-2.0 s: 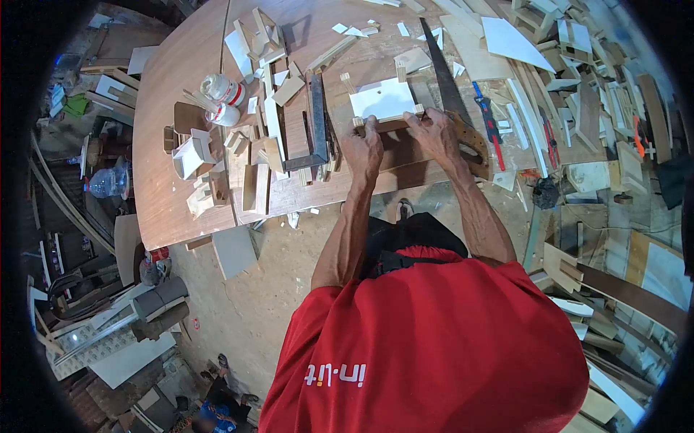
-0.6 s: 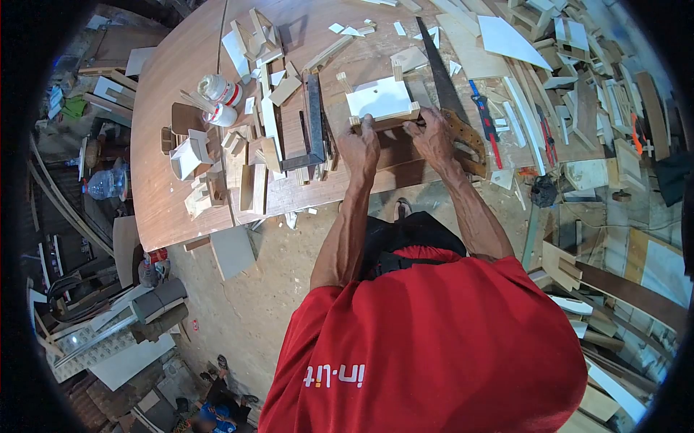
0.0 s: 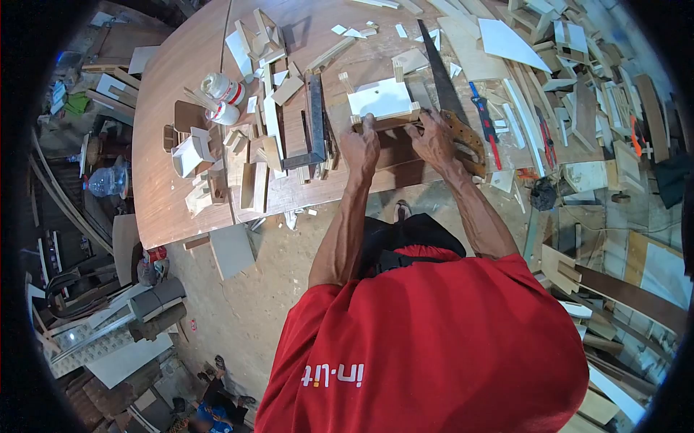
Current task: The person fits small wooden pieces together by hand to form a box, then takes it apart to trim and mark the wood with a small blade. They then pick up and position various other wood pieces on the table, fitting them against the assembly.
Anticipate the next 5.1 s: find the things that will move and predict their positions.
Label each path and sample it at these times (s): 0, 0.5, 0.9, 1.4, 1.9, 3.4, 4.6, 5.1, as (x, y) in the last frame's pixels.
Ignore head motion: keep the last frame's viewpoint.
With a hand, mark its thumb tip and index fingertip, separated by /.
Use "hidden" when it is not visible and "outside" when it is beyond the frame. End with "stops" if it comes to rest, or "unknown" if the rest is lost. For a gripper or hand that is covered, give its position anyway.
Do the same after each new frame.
left hand: (368, 115)/(361, 115) (350, 116)/(351, 118) (351, 116)/(357, 126) (352, 118)/(359, 131) (352, 117)/(358, 128) (360, 141)/(357, 127) (360, 143)/(358, 129) (361, 137)/(354, 121)
right hand: (410, 125)/(417, 113) (425, 98)/(425, 117) (416, 102)/(418, 119) (414, 103)/(422, 126) (414, 102)/(419, 123) (413, 122)/(423, 115) (418, 142)/(418, 133) (403, 155)/(401, 145)

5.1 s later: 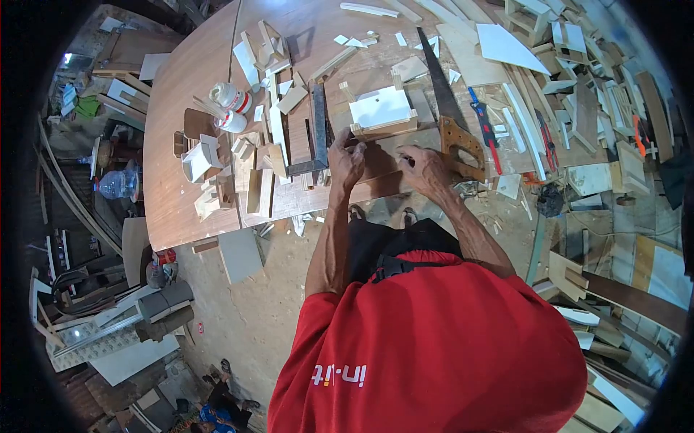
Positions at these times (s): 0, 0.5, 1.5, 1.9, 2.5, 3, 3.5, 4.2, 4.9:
left hand: (361, 144)/(355, 129) (367, 143)/(361, 123) (367, 147)/(370, 125) (369, 146)/(371, 127) stops
right hand: (401, 161)/(400, 152) (403, 157)/(403, 146) (394, 128)/(398, 124) (388, 123)/(389, 123) stops

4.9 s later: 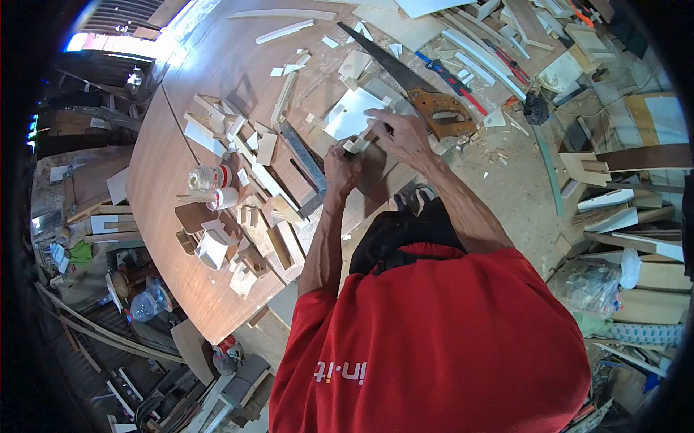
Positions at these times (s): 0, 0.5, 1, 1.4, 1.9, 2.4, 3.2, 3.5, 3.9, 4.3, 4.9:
left hand: (362, 153)/(355, 137) (347, 164)/(350, 138) (344, 142)/(349, 135) (346, 144)/(354, 139) (344, 143)/(354, 140) (359, 151)/(361, 141) (359, 158)/(352, 133) (359, 157)/(346, 130) (349, 166)/(338, 134) (344, 160)/(330, 128) (343, 143)/(388, 100)
right hand: (371, 128)/(368, 121) (361, 163)/(401, 100) (358, 165)/(393, 102) (351, 156)/(392, 99) (353, 147)/(397, 100) (347, 151)/(396, 101) (351, 150)/(396, 100) (353, 149)/(398, 99) (349, 154)/(395, 100) (350, 156)/(394, 99) (353, 151)/(395, 101)

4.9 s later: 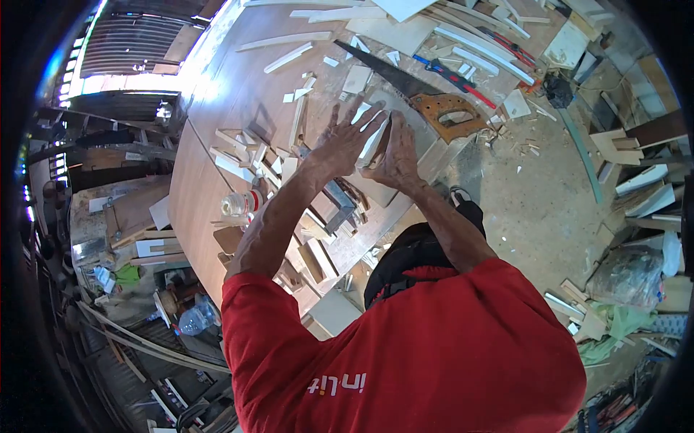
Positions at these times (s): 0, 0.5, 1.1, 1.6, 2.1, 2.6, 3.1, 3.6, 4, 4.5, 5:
left hand: (351, 161)/(385, 113) (351, 159)/(388, 114) (352, 162)/(389, 119) (357, 161)/(390, 120) (362, 191)/(342, 166) (371, 176)/(362, 161) (374, 172)/(360, 167) stops
right hand: (364, 167)/(395, 112) (364, 166)/(395, 114) (366, 168)/(393, 115) (366, 168)/(394, 115) (364, 166)/(396, 110) (375, 164)/(400, 109) (389, 134)/(366, 120) (382, 144)/(372, 144) (380, 145)/(371, 143) (376, 143)/(371, 144) (376, 140)/(371, 145)

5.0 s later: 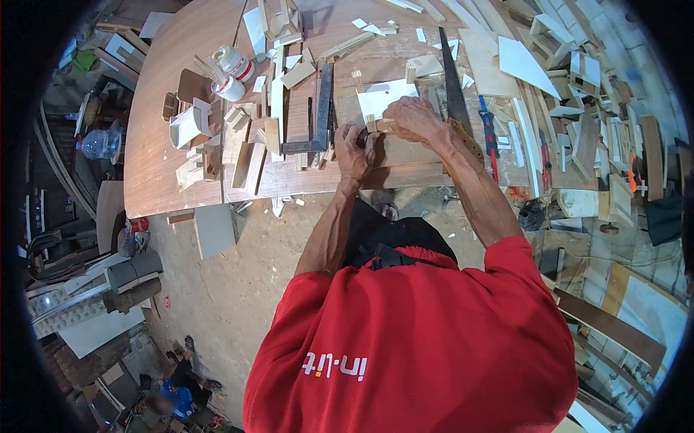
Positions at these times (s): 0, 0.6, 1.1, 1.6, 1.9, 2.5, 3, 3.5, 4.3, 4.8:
left hand: (375, 135)/(365, 128) (374, 134)/(366, 129) (374, 134)/(365, 130) (375, 131)/(366, 131) (372, 130)/(365, 132) (370, 140)/(366, 128) (369, 142)/(366, 129) (369, 139)/(367, 127) (372, 138)/(363, 116) (366, 138)/(361, 103)
right hand: (397, 118)/(389, 118) (398, 116)/(388, 118) (398, 118)/(389, 118) (394, 122)/(391, 118) (394, 121)/(391, 117) (448, 117)/(448, 99) (430, 129)/(434, 119) (428, 124)/(432, 117) (402, 143)/(438, 112) (371, 142)/(440, 111)

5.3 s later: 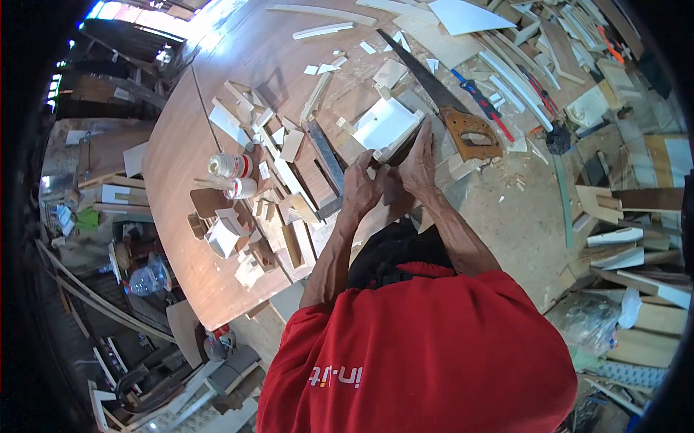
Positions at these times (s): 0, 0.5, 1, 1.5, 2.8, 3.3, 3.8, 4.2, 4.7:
left hand: (385, 167)/(377, 151) (384, 166)/(381, 153) (388, 159)/(385, 148) (387, 161)/(381, 140) (375, 179)/(361, 147) (375, 179)/(360, 145) (375, 180)/(355, 147) (377, 181)/(359, 148) (378, 185)/(357, 153)
right hand: (380, 164)/(426, 119) (383, 160)/(430, 122) (386, 162)/(430, 121) (385, 161)/(430, 121) (382, 161)/(427, 122) (385, 162)/(427, 123) (384, 164)/(426, 122) (383, 165)/(427, 122) (395, 168)/(428, 119)

